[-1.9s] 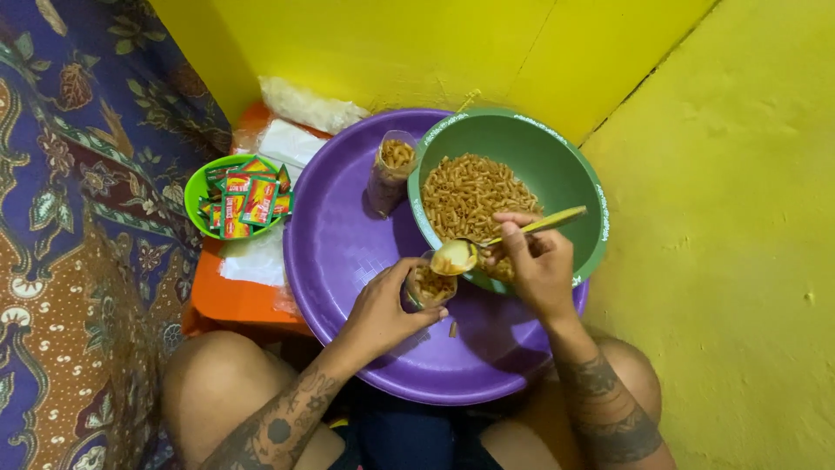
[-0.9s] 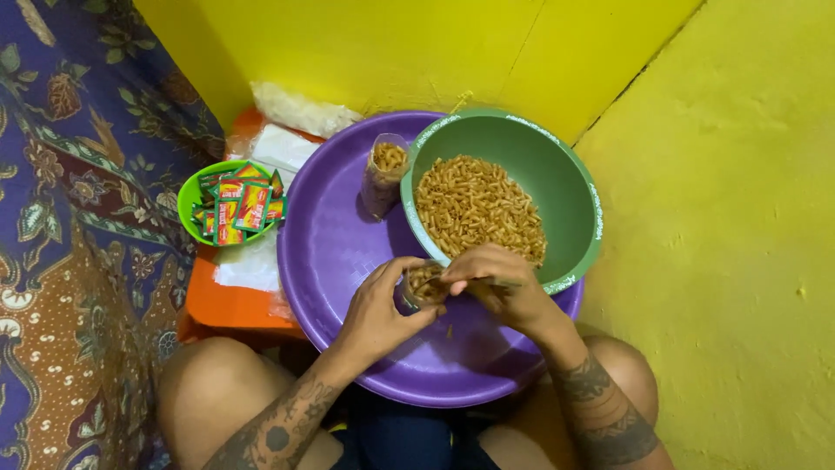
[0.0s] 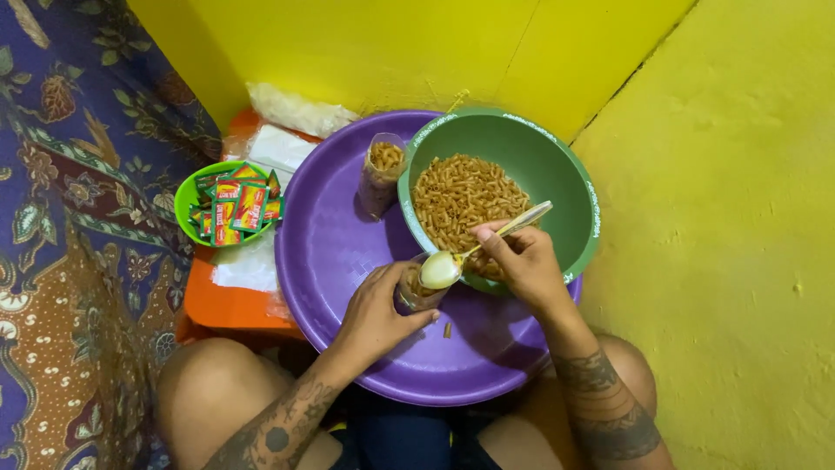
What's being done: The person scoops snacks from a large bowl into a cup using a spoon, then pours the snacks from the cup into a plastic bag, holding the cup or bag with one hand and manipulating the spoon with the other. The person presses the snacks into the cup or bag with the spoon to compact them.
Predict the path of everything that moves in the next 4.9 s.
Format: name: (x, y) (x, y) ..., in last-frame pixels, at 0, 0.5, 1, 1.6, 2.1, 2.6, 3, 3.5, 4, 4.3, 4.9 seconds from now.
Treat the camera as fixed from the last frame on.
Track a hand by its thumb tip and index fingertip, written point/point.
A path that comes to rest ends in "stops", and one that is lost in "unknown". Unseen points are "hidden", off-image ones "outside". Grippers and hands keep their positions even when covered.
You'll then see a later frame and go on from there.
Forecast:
metal spoon: (480, 245) (507, 216) (497, 225) (499, 232) (455, 266) (481, 253) (481, 248) (478, 246) (471, 248) (471, 248) (495, 231)
clear plastic bag of snacks: (419, 290) (422, 286) (406, 273) (420, 284) stops
left hand: (434, 319)/(419, 271) (433, 319)/(420, 270) (427, 299)/(397, 248) (430, 314)/(417, 273) (433, 313)/(420, 264) (434, 313)/(417, 263) (433, 312)/(418, 264) (435, 316)/(409, 251) stops
right hand: (483, 234)/(476, 237) (510, 205)/(503, 232) (494, 217)/(488, 232) (507, 217)/(495, 223) (462, 266)/(456, 269) (482, 247)/(475, 229) (487, 234)/(477, 221) (486, 232)/(479, 221) (475, 238)/(468, 224) (475, 238)/(467, 226) (506, 219)/(496, 210)

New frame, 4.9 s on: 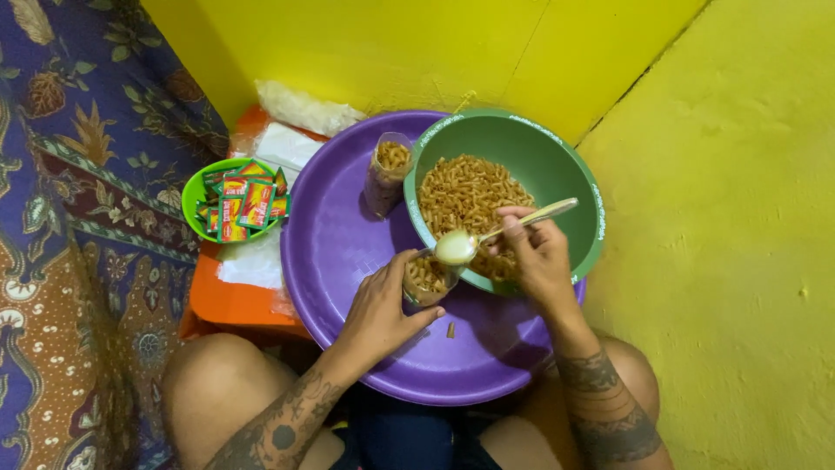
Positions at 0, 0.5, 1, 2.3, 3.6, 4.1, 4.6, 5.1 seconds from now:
metal spoon: (500, 231) (511, 217) (497, 221) (505, 225) (491, 250) (460, 265) (462, 261) (518, 216)
left hand: (438, 315)/(415, 252) (438, 316)/(418, 257) (438, 317)/(419, 258) (434, 308)/(408, 254) (442, 311)/(421, 268) (438, 311)/(418, 255) (441, 316)/(420, 255) (444, 316)/(412, 255)
right hand: (510, 219)/(501, 210) (525, 211)/(510, 209) (494, 218)/(492, 226) (518, 214)/(507, 211) (492, 248)/(481, 249) (471, 270)/(464, 277) (476, 262)/(470, 264) (523, 216)/(515, 220)

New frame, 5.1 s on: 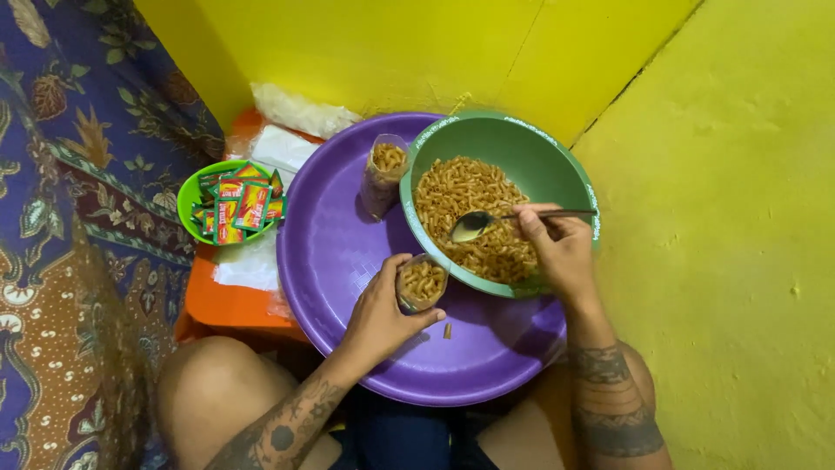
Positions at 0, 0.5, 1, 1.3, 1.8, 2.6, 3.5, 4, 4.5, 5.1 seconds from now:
metal spoon: (515, 217) (555, 205) (553, 213) (530, 223) (539, 203) (511, 203) (436, 260) (446, 263) (449, 261) (498, 209)
clear plastic bag of snacks: (420, 285) (378, 262) (360, 229) (364, 236) (393, 256) (404, 264) stops
left hand: (443, 317)/(411, 256) (384, 301)/(382, 251) (376, 261)/(361, 215) (378, 272)/(363, 228) (406, 289)/(396, 246) (409, 296)/(403, 254) (414, 301)/(408, 253) (413, 299)/(411, 245) stops
right hand: (520, 217)/(512, 220) (566, 203)/(558, 199) (565, 213)/(561, 218) (529, 224)/(530, 238) (552, 199)/(540, 199) (528, 187)/(518, 187) (439, 268)/(432, 265) (452, 268)/(442, 261) (457, 265)/(447, 259) (511, 202)/(492, 208)

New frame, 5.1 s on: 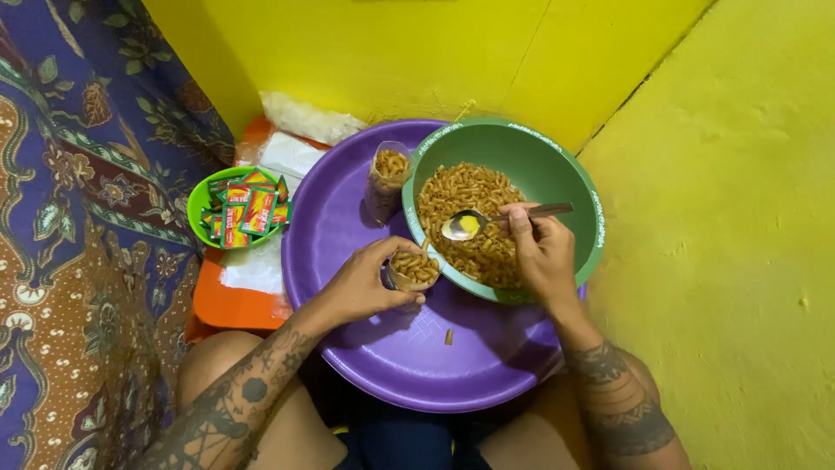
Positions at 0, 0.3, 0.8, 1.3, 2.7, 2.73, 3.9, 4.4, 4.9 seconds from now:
metal spoon: (502, 217) (497, 220) (494, 234) (508, 213) (500, 227) (498, 229) (446, 265) (481, 237) (466, 246)
left hand: (416, 306)/(419, 254) (416, 305)/(423, 249) (421, 305)/(413, 246) (415, 313)/(411, 258) (407, 301)/(402, 260) (406, 301)/(402, 261) (415, 293)/(412, 238) (412, 287)/(399, 283) (410, 287)/(392, 285)
right hand: (515, 210)/(497, 216) (508, 212)/(490, 220) (504, 229)/(484, 227) (520, 210)/(507, 213) (514, 212)/(502, 219) (512, 213)/(500, 219) (455, 261)/(446, 263) (494, 230)/(476, 235) (483, 234)/(468, 237)

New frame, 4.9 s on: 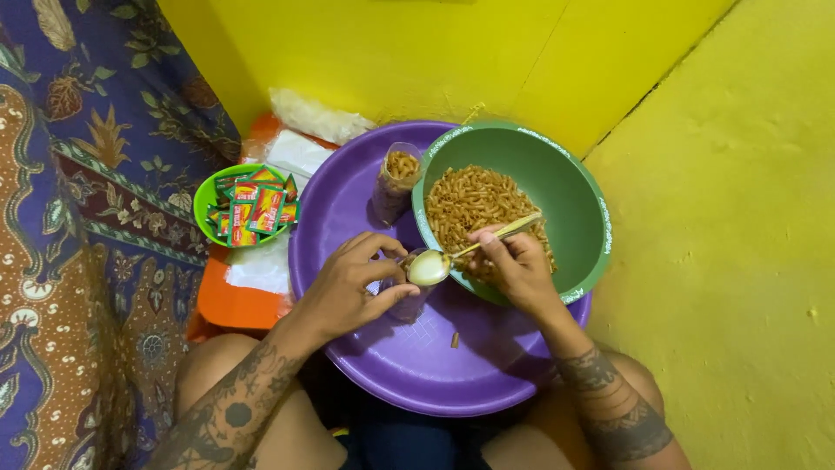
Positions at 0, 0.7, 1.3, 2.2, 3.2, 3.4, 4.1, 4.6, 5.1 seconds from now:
metal spoon: (471, 248) (513, 216) (516, 216) (494, 223) (511, 223) (504, 227) stops
clear plastic bag of snacks: (415, 281) (395, 256) (391, 214) stops
empty clear plastic bag: hidden hidden hidden hidden (304, 285) (352, 268) (399, 288) (414, 284) (415, 273)
left hand: (415, 288)/(397, 285) (390, 288)/(385, 240) (395, 238)/(376, 203) (268, 231)/(261, 231) (311, 260)/(302, 256) (357, 244)/(354, 236) (401, 248)/(395, 254) (408, 252)/(400, 252) (408, 252)/(395, 235)
right hand: (489, 236)/(474, 239) (531, 206)/(517, 205) (522, 214)/(518, 218) (483, 230)/(488, 229) (495, 230)/(518, 186) (506, 240)/(530, 213) (436, 287)/(434, 273) (433, 281)/(428, 257) (444, 267)/(435, 253)

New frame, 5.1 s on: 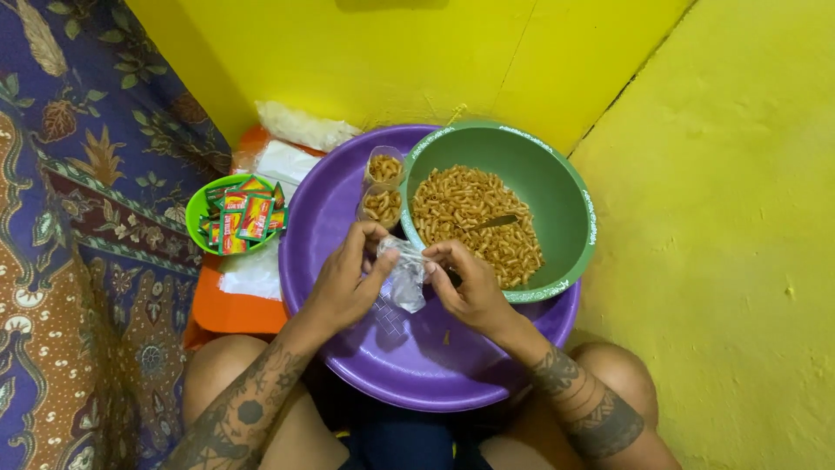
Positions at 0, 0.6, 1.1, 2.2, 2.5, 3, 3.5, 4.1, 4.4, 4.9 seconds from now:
empty clear plastic bag: (403, 274) (422, 283) (408, 279) (409, 295) (424, 273) (407, 266) (407, 299) (398, 288) stops
left hand: (394, 254)/(382, 238) (429, 323)/(407, 280) (379, 248)/(383, 259) (413, 283)/(400, 280) (411, 294)/(396, 294) (402, 307)/(384, 312) (411, 304)/(398, 329) (404, 307)/(380, 303) (409, 336)/(411, 262) (389, 312)/(399, 267)
right hand: (432, 267)/(422, 253) (440, 251)/(435, 241) (429, 261)/(420, 261) (419, 287)/(414, 281) (420, 282)/(417, 271) (406, 304)/(407, 280) (400, 330)/(403, 292) (426, 290)/(407, 299) (428, 294)/(418, 286) (424, 314)/(424, 303)

